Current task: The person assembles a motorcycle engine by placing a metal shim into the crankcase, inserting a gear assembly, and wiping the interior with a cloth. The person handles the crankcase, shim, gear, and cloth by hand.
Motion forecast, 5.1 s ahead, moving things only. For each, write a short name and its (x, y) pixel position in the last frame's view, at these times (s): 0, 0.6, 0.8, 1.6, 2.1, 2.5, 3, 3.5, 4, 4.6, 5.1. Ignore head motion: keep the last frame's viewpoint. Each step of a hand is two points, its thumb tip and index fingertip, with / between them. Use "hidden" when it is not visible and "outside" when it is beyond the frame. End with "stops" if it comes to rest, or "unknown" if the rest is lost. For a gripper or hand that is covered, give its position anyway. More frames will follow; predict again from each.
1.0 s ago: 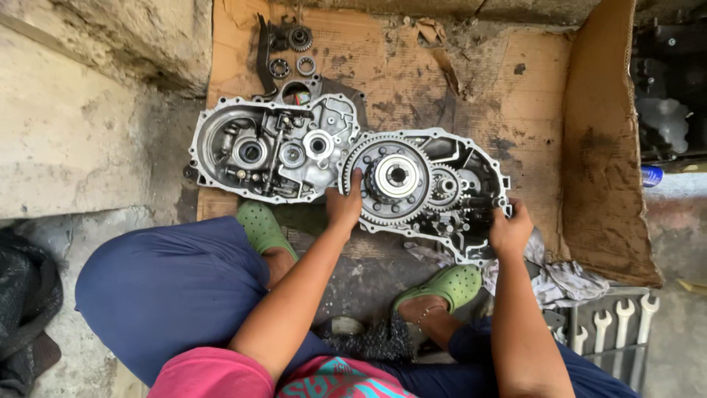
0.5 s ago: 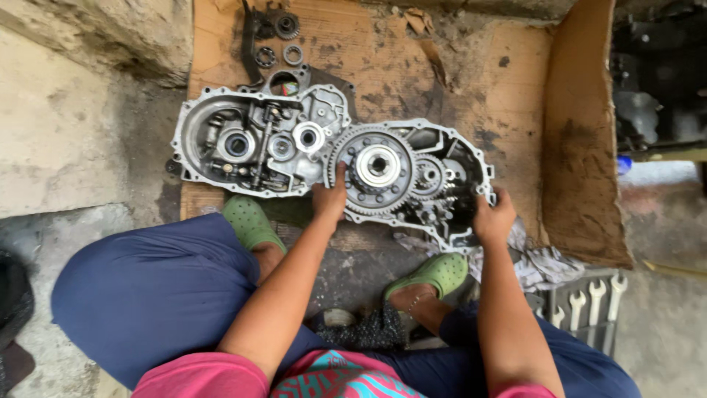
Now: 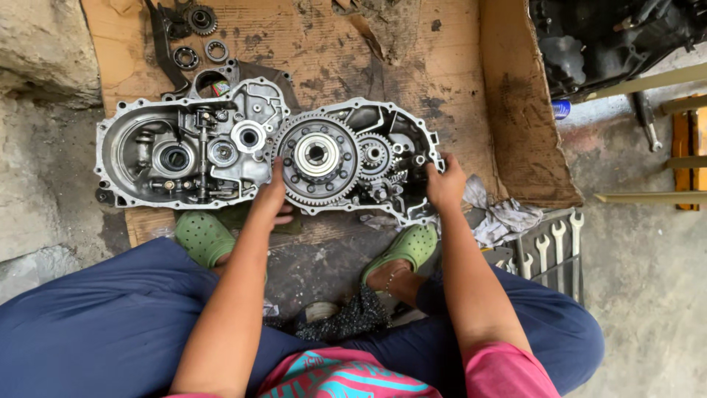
crankcase half with gears: (356, 161) (358, 170) (360, 170) (367, 160) (379, 158) (379, 157) (372, 156) stops
steel roller bearing: (217, 51) (215, 55) (215, 63) (233, 28) (402, 187) (416, 204) (331, 151) (323, 147) (421, 149) (463, 161) (442, 239)
stained white cloth: (506, 221) (506, 221) (506, 221) (506, 221) (506, 221) (506, 221) (506, 221) (511, 223) (540, 208) (511, 173) (463, 270)
left hand: (280, 159)/(276, 186) (200, 57)/(210, 40) (206, 64)/(213, 48) (241, 53)/(234, 25) (368, 191)/(408, 154) (383, 212)/(418, 171) (311, 155)/(323, 138) (303, 149)/(316, 132) (402, 145)/(414, 141) (451, 139)/(466, 167) (439, 203)/(456, 231)
right hand: (432, 163)/(439, 156) (433, 181)/(438, 175) (434, 185)/(440, 176) (430, 176)/(438, 170) (420, 158)/(428, 152) (420, 154)/(430, 148) (470, 198)/(475, 203) (492, 228)/(502, 229) (603, 182)/(579, 187) (538, 181)/(526, 169) (447, 279)/(472, 275)

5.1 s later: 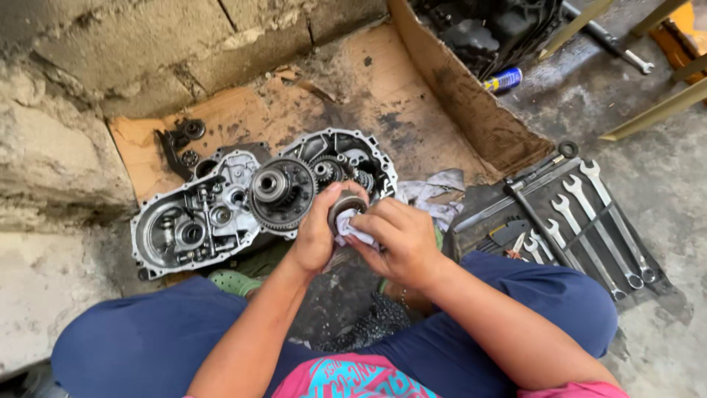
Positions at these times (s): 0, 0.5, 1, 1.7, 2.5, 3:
steel roller bearing: (347, 212) (336, 221) (346, 238) (316, 219) (316, 216) (321, 215)
stained white cloth: (358, 227) (352, 237) (376, 199) (351, 223) (333, 235) (340, 209)
left hand: (332, 186)/(362, 204) (312, 208)/(344, 204) (323, 220)/(356, 215) (286, 195)/(326, 202) (289, 206)/(322, 198) (297, 187)/(335, 199)
right hand: (349, 239)/(358, 226) (344, 248)/(348, 232) (362, 203)/(375, 198) (344, 233)/(355, 222) (332, 246)/(328, 230) (353, 231)/(338, 211)

